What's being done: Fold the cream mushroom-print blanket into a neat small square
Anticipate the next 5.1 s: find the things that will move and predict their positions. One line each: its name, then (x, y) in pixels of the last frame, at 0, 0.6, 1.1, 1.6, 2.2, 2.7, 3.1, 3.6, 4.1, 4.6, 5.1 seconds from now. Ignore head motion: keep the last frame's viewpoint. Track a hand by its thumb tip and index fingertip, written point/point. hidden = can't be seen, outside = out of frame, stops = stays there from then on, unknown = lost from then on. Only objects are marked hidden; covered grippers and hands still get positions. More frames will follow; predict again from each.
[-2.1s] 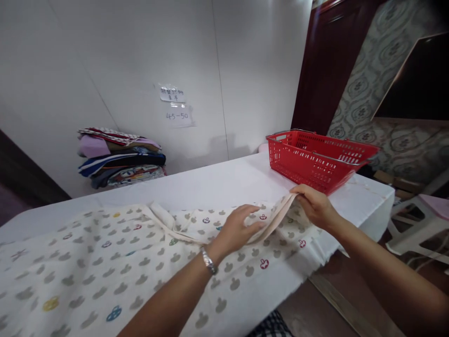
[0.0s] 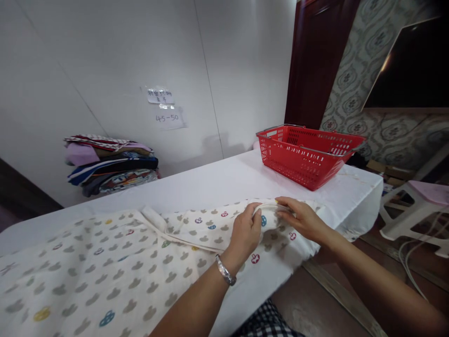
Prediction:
cream mushroom-print blanket: (161, 262) (160, 263) (162, 258) (195, 260) (199, 251) (199, 248) (197, 245) (195, 249) (194, 251) (199, 250) (197, 252)
left hand: (260, 212)/(265, 207) (262, 215)/(266, 215) (252, 206)/(254, 208) (230, 169)/(231, 174) (228, 165)/(227, 173) (223, 167)/(224, 172) (223, 164)/(224, 163) (218, 166)/(218, 172) (218, 162)/(216, 171) (237, 161)/(234, 173) (232, 161)/(229, 172)
right hand: (281, 212)/(275, 201) (276, 209)/(275, 211) (278, 211)/(272, 196) (307, 205)/(302, 194) (293, 203)/(292, 200) (302, 191)/(304, 194) (298, 193)/(299, 197) (305, 193)/(306, 196) (303, 200)/(296, 198) (285, 206)/(279, 191) (277, 206)/(273, 195)

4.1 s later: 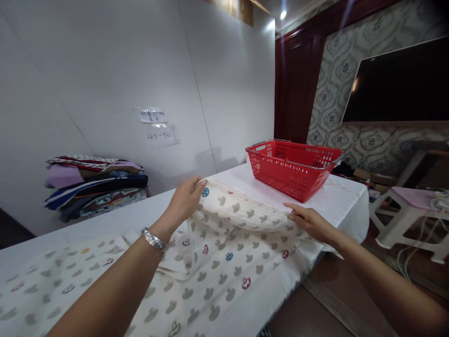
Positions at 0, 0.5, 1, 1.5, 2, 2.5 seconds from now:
left hand: (205, 180)/(203, 189) (222, 180)/(219, 191) (217, 179)/(214, 190) (215, 181)/(212, 191) (223, 184)/(221, 194) (225, 187)/(222, 197)
right hand: (290, 215)/(285, 212) (274, 222)/(267, 206) (264, 223)/(260, 211) (263, 223)/(258, 211) (271, 215)/(268, 215) (263, 210)/(267, 218)

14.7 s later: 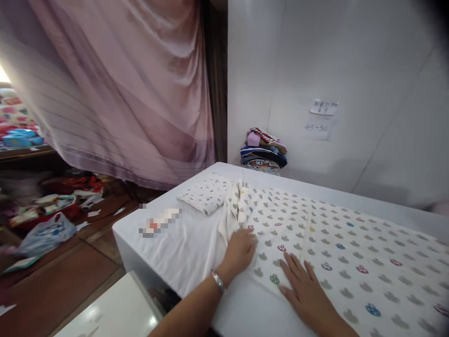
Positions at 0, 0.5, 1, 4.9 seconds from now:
left hand: (253, 243)/(257, 237) (236, 202)/(230, 202) (213, 198)/(215, 198) unknown

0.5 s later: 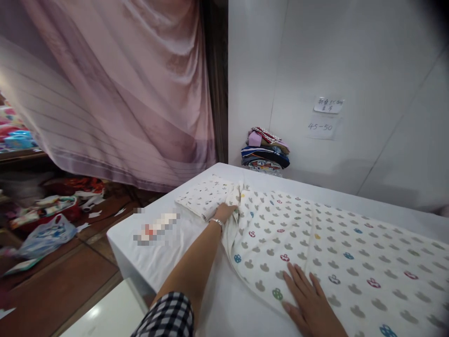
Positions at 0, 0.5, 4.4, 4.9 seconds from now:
left hand: (236, 207)/(230, 206) (212, 202)/(214, 202) unknown

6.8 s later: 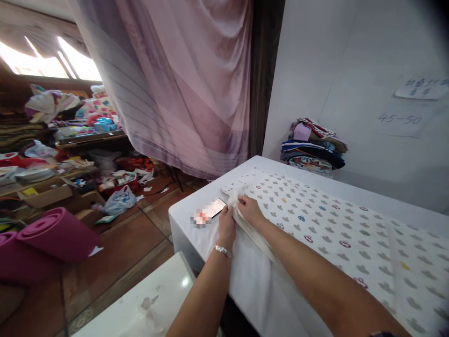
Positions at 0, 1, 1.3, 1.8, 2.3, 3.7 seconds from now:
cream mushroom-print blanket: (379, 257) (378, 257) (377, 257) (375, 255) (368, 243) (372, 249)
right hand: (240, 205)/(235, 204) (238, 210)/(233, 214) (238, 207)/(231, 205) (241, 204)/(231, 198) (249, 189)/(244, 189) (244, 196)/(243, 188)

